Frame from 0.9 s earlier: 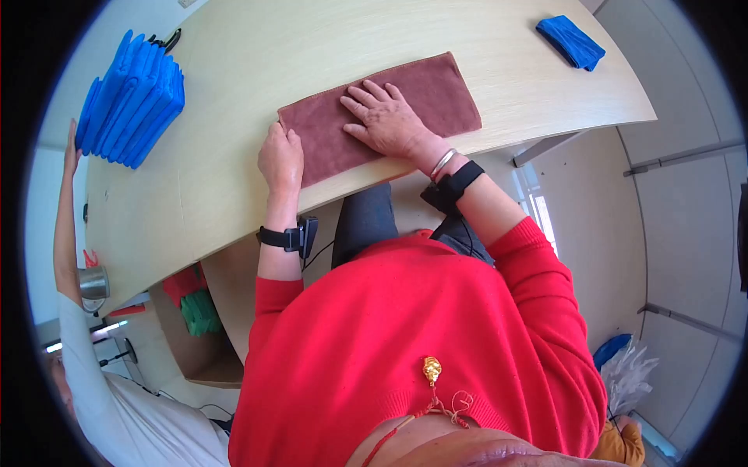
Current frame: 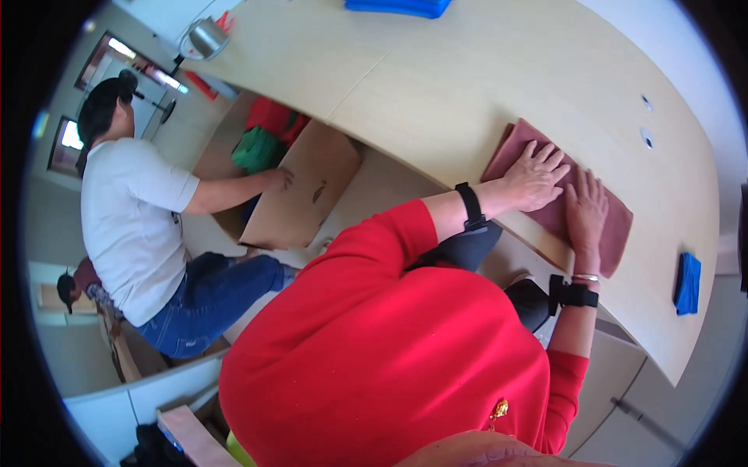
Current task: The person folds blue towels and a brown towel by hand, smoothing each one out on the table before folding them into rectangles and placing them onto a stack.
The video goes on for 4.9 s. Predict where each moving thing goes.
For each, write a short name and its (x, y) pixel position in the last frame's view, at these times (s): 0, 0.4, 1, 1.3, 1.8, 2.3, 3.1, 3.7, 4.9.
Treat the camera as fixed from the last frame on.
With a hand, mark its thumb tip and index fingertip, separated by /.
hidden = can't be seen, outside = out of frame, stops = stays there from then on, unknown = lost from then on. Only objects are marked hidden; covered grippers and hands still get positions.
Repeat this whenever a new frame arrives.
brown towel: (561, 194) (561, 194) (561, 194) (561, 194) (561, 194) (561, 194) (564, 196) (581, 209) (585, 216)
left hand: (560, 191)/(565, 162) (559, 174)/(555, 142) (537, 165)/(528, 137) (531, 154)/(521, 127) (519, 143)/(507, 107) (518, 151)/(508, 128) (539, 141)/(535, 101) (603, 167)/(606, 131) (572, 178)/(561, 169)
right hand: (571, 187)/(583, 169) (616, 219)/(627, 205) (629, 234)/(639, 225) (591, 178)/(603, 162) (567, 162)/(580, 149) unknown

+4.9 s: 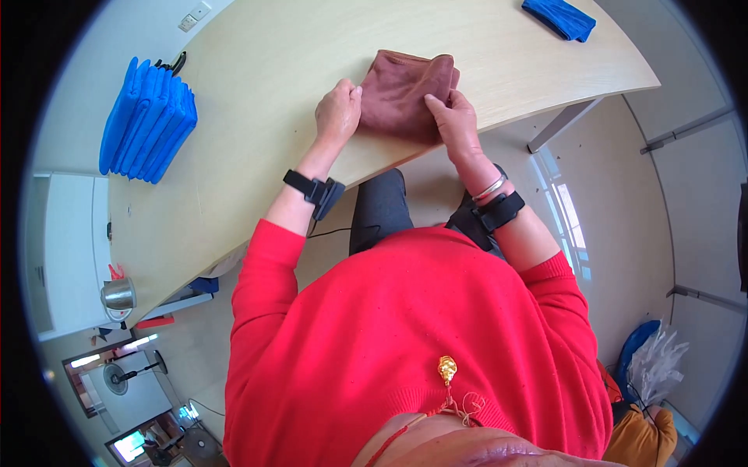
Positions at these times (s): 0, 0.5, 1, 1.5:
brown towel: (406, 96) (394, 114) stops
left hand: (363, 90)/(351, 96) (355, 84)/(342, 82) (351, 83)/(344, 82) (390, 115)/(380, 88)
right hand: (428, 92)/(430, 90) (419, 90)/(432, 93) (421, 88)/(435, 88) (379, 101)/(384, 73)

